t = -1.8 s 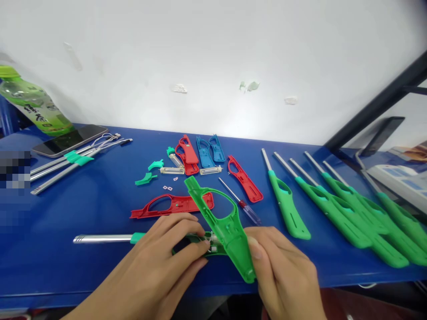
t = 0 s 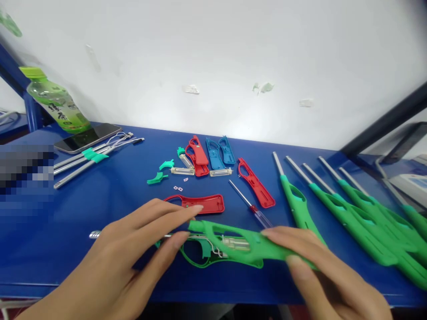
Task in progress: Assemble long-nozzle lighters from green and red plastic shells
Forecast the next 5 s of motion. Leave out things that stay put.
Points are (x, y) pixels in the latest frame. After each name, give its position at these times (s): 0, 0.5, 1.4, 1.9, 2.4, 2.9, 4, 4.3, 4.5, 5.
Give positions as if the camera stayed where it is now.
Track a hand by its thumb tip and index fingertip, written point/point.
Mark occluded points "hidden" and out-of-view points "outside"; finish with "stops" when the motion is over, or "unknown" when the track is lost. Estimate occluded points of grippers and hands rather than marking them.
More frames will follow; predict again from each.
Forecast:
green lighter body with long metal nozzle: (217, 251) (208, 252) (211, 252) (211, 251) (200, 234) (190, 236) (196, 251) (186, 236) (189, 228) (199, 249)
green plastic shell half: (244, 244) (224, 247) (219, 248) (217, 248) (207, 228) (197, 230) (203, 246) (193, 230) (195, 223) (203, 244)
left hand: (183, 235)/(199, 214) (177, 238)/(195, 237) (178, 232)/(191, 242) (165, 240)/(192, 240) (141, 230)/(175, 219) (149, 236)/(177, 214) (128, 247)/(162, 241) (127, 217)/(155, 213) (139, 232)/(159, 204) (160, 252)/(188, 238)
right hand: (281, 253)/(264, 241) (247, 255)/(234, 239) (241, 256)/(226, 238) (248, 255)/(225, 241) (223, 243)/(216, 235) (210, 246)/(213, 254) (203, 262)/(235, 285) (194, 258)/(187, 236) (214, 242)/(197, 236) (208, 261)/(198, 265)

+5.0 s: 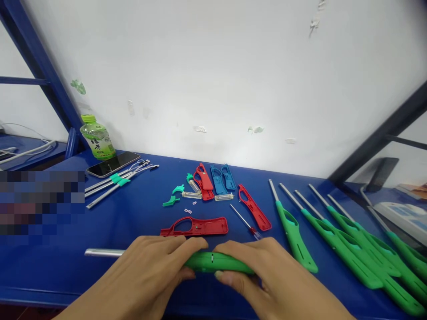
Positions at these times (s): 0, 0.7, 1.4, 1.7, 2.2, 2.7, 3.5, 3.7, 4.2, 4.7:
small screwdriver with purple and red handle: (252, 230) (251, 228) (260, 210) (265, 216) (269, 210) (263, 208) (243, 232) stops
red plastic shell half: (255, 209) (255, 209) (255, 209) (255, 209) (255, 209) (255, 209) (264, 202) stops
left hand: (176, 267)/(200, 254) (185, 274)/(211, 249) (181, 213)/(185, 211) (181, 213)/(185, 213) (181, 212)/(185, 212) (181, 213)/(184, 212) (181, 214)/(185, 213) (182, 214)/(185, 213) (184, 215)/(186, 213) (186, 218)/(187, 214)
right hand: (219, 271)/(211, 276) (262, 235)/(262, 236) (269, 217)/(271, 224) (276, 220)/(277, 228) (281, 212)/(283, 221) (273, 207)/(271, 214) (267, 211)/(266, 212) (259, 201)/(258, 198) unknown

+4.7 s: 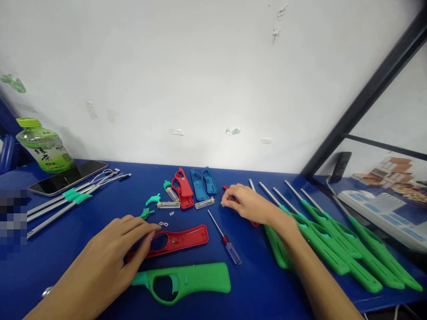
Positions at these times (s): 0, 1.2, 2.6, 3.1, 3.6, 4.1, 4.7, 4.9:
green lighter body with long metal nozzle: (183, 280) (192, 280) (192, 274) (193, 274) (193, 273) stops
green plastic shell half: (188, 279) (199, 279) hidden hidden hidden hidden hidden hidden
small screwdriver with purple and red handle: (225, 239) (225, 239) (225, 239) (226, 239) (234, 227) (239, 231) (241, 237) (242, 238)
tiny silver screw: (222, 204) (233, 232) (216, 260) (218, 263) (218, 263) (218, 263) (219, 260) (220, 259)
left hand: (156, 235)/(162, 229) (167, 295)/(192, 274) (187, 283)/(200, 261) (187, 287)/(199, 264) (186, 281)/(208, 258) (188, 276)/(208, 257) stops
right hand: (219, 207)/(218, 197) (234, 223)/(245, 248) (219, 257)/(231, 279) (231, 250)/(236, 247) (243, 232)/(246, 240) (255, 221)/(243, 217) (254, 224)/(239, 219) (253, 223)/(238, 219)

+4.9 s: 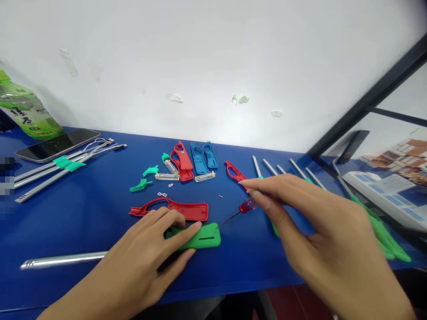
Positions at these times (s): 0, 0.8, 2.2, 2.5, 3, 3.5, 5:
small screwdriver with purple and red handle: (243, 209) (236, 216) (229, 216) (228, 219) (229, 218) (242, 214) (229, 216)
left hand: (186, 242)/(207, 223) (187, 244)/(202, 235) (186, 242)/(208, 224) stops
right hand: (258, 194)/(241, 189) (205, 209)/(242, 223) (244, 206)/(216, 199) (242, 207)/(215, 199) (247, 206)/(222, 201) (219, 206)/(240, 210) (230, 206)/(217, 199)

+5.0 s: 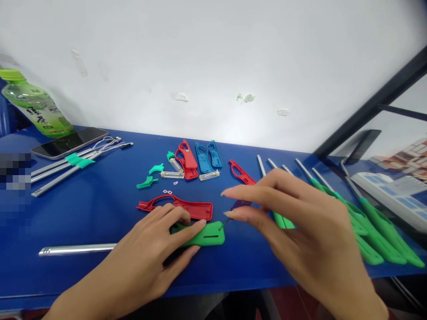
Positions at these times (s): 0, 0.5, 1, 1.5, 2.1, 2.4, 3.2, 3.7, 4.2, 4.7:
small screwdriver with purple and red handle: (236, 212) (235, 215) (253, 219) (242, 218) (231, 212) (240, 211) (234, 214) (241, 211) (266, 185) (228, 198)
right hand: (236, 203)/(223, 196) (238, 213)/(222, 196) (226, 208)/(268, 230) (240, 188)/(252, 220) (238, 200)/(218, 207) (214, 214)/(232, 215) (232, 206)/(219, 204) (220, 215)/(235, 211) (262, 178)/(269, 181) (237, 206)/(230, 201)

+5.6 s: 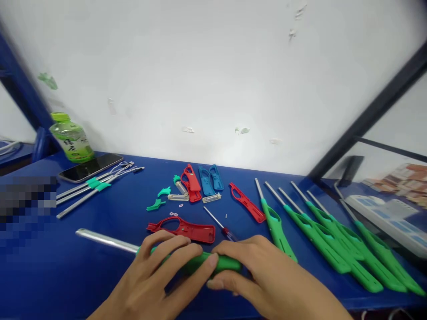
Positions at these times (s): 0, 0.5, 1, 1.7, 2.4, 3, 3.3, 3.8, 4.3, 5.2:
green lighter body with long metal nozzle: (190, 260) (346, 217) (323, 240) (306, 239) stops
red plastic shell half: (248, 204) (248, 204) (248, 204) (248, 204) (243, 204) (242, 204) (243, 207) (245, 207) (225, 244) (201, 274)
metal nozzle tube with green collar and wires: (102, 187) (102, 187) (102, 187) (102, 187) (102, 187) (102, 187) (100, 187) (103, 188) (129, 194) (143, 251)
right hand: (206, 276)/(207, 274) (337, 216)/(333, 236) (295, 232)/(308, 248) (309, 216)/(307, 227) (250, 212)/(244, 212) (249, 213)/(244, 214) (250, 216)/(246, 217) (249, 215)/(244, 214) (232, 257)/(231, 258) (210, 285)/(195, 267)

